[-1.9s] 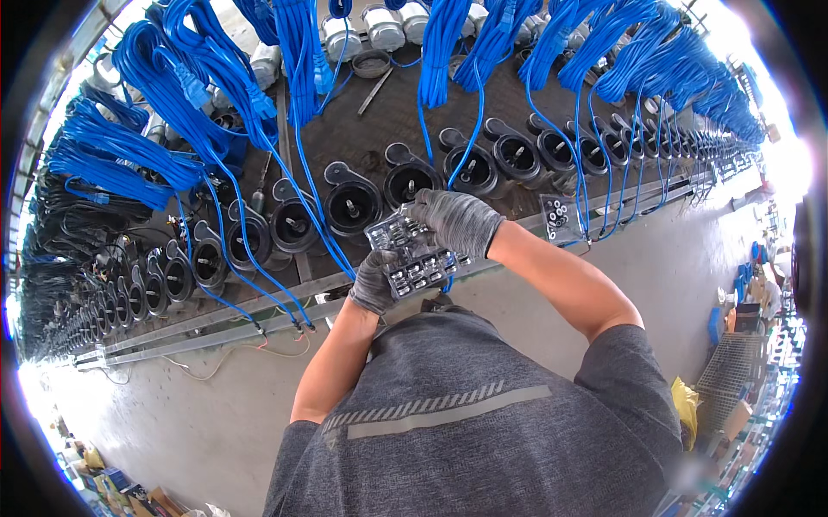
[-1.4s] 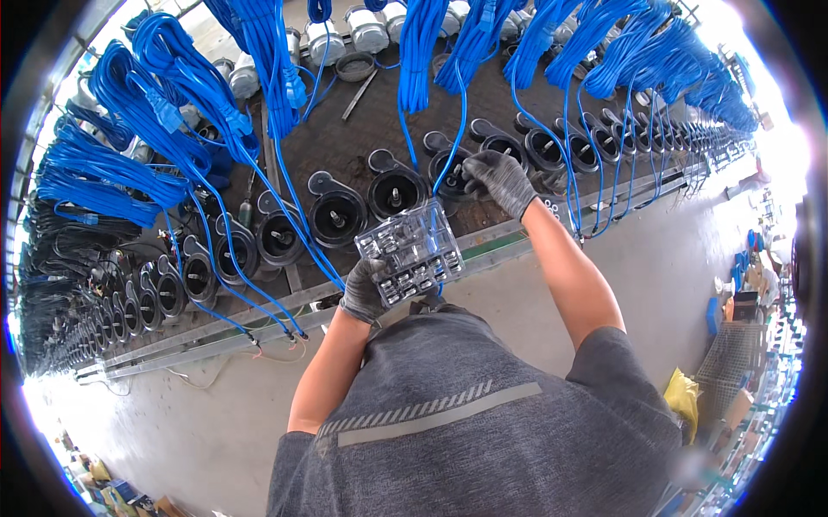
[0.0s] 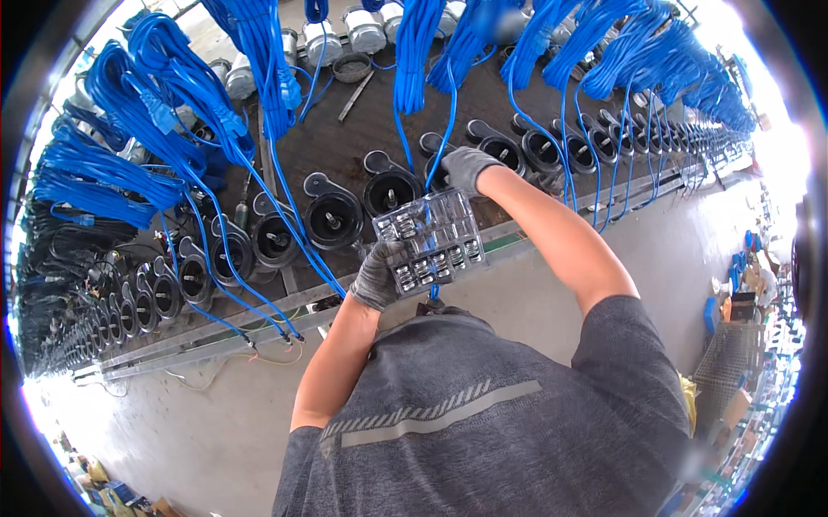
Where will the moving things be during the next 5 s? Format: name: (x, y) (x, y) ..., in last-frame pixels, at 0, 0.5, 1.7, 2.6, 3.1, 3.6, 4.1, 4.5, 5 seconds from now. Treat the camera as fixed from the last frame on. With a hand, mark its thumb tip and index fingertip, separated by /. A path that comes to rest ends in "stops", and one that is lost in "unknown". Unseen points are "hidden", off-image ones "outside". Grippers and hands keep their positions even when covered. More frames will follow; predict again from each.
clear plastic parts tray: (428, 242) (462, 251) (478, 233) (500, 221) (549, 227) (530, 223) (525, 222) (535, 212) (542, 200)
left hand: (400, 243)/(429, 222) (440, 238)/(456, 232) (449, 239)/(472, 221) (493, 232)/(507, 209) (542, 237)/(548, 218) (518, 242)/(522, 215) (513, 243)/(517, 216) (521, 235)/(528, 207) (528, 220)/(535, 194)
right hand: (451, 175)/(453, 171) (453, 242)/(441, 211) (503, 154)/(502, 147) (491, 217)/(476, 192) (527, 216)/(516, 202) (525, 155)/(526, 148) (536, 137)/(535, 143) (536, 145)/(531, 143) (535, 153)/(528, 149)

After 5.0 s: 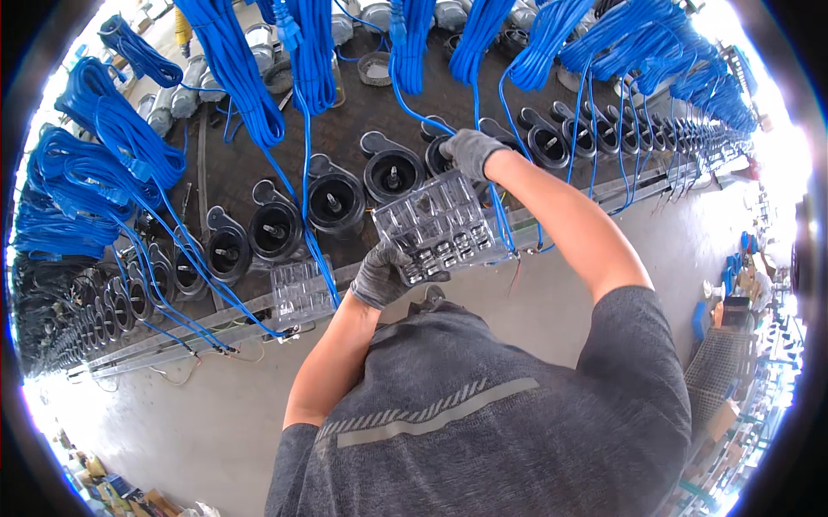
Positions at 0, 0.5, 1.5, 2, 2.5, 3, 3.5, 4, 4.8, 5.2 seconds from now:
clear plastic parts tray: (433, 227) (428, 219) (456, 211) (459, 211) (461, 211) (480, 199) (510, 192) (533, 195) (533, 194) (535, 188)
left hand: (405, 255)/(432, 218) (399, 254)/(424, 210) (423, 229)/(452, 193) (428, 232)/(458, 188) (430, 231)/(465, 193) (448, 215)/(485, 182) (493, 205)/(511, 183) (529, 213)/(532, 183) (520, 215)/(520, 181) (520, 207)/(527, 179)
right hand: (456, 162)/(450, 157) (458, 164)/(454, 156) (506, 200)/(499, 195) (508, 148)/(507, 158) (510, 156)/(511, 150) (498, 178)/(498, 169) (541, 215)/(521, 192) (562, 223)/(543, 200) (540, 141)/(537, 151) (538, 152)/(533, 142)

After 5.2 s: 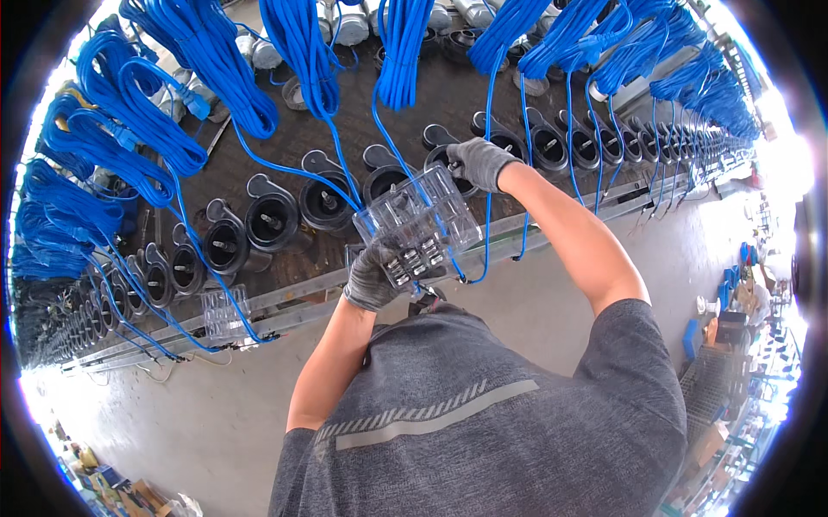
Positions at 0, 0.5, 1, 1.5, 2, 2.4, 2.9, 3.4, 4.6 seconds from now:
clear plastic parts tray: (417, 226) (420, 221) (421, 216) (443, 212) (467, 217) (472, 219) (467, 216) (487, 197) (525, 177)
left hand: (386, 252)/(415, 214) (391, 248)/(416, 209) (391, 237)/(426, 206) (426, 227)/(449, 210) (461, 235)/(475, 215) (456, 238)/(475, 219) (449, 235)/(471, 215) (465, 209)/(487, 199) (514, 187)/(524, 181)
right hand: (456, 173)/(452, 161) (457, 174)/(449, 166) (445, 181)/(442, 177) (474, 237)/(454, 219) (494, 235)/(482, 215) (506, 142)/(503, 150) (504, 148)/(505, 156) (507, 158)/(503, 148) (547, 224)/(531, 202)

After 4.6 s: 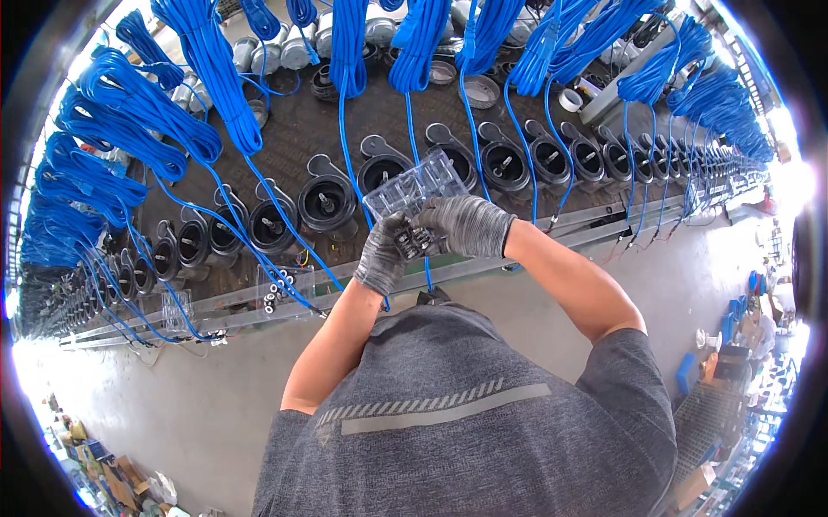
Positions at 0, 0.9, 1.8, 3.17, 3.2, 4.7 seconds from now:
clear plastic parts tray: (417, 203) (402, 212) (419, 194) (468, 207) (465, 204) (466, 259)
left hand: (398, 214)/(417, 208) (376, 228)/(390, 224) (389, 207)/(403, 209) (434, 212)/(446, 221) (431, 213)/(442, 221) (460, 240)/(461, 245)
right hand: (426, 258)/(413, 232) (453, 158)/(450, 169) (448, 172)/(446, 169) (508, 172)/(506, 173) (510, 160)/(509, 167) (517, 175)/(515, 164)

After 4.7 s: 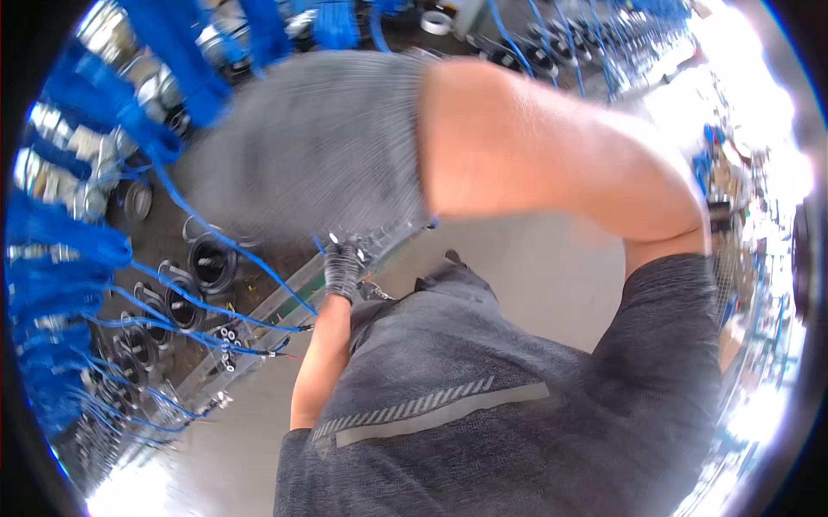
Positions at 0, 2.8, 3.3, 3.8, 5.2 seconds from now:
clear plastic parts tray: (375, 243) hidden hidden hidden (379, 200)
clear plastic tray full of metal seals: hidden hidden (621, 73) (621, 73) (631, 96)
right hand: (328, 169)/(326, 154) (699, 96)/(692, 84) (736, 137)/(733, 133) (665, 116)/(664, 121) (645, 94)/(632, 91)

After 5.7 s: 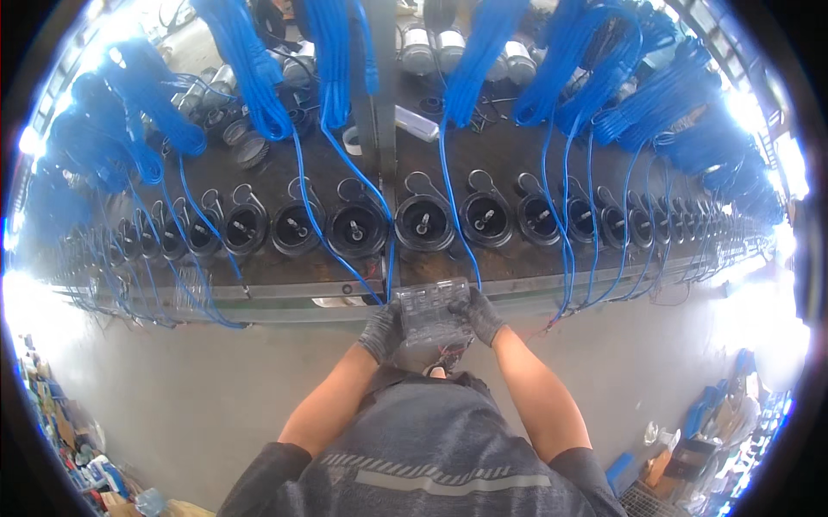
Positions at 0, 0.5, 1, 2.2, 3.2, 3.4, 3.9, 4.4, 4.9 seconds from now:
clear plastic tray full of metal seals: (432, 314) (440, 295) (449, 294) (452, 286) (447, 290) (449, 289) (445, 287) (453, 283) (448, 293)
clear plastic tray lid: (432, 311) (441, 293) (451, 291) (452, 283) (450, 287) (461, 286) (518, 293) (473, 327) (388, 336)
left hand: (401, 300)/(413, 301) (414, 313)/(416, 304) (419, 307)/(423, 300) (413, 297)/(415, 294) (439, 322)/(454, 304) (440, 324)/(459, 300) (468, 309)/(477, 290) (438, 310)/(449, 295) (362, 339)/(363, 324)
right hand: (452, 306)/(454, 291) (438, 299)/(446, 282) (425, 310)/(428, 305) (430, 306)/(431, 291) (462, 297)/(462, 290) (478, 294)/(475, 287) (549, 292)/(545, 297) (517, 334)/(509, 334) (470, 288)/(463, 276)

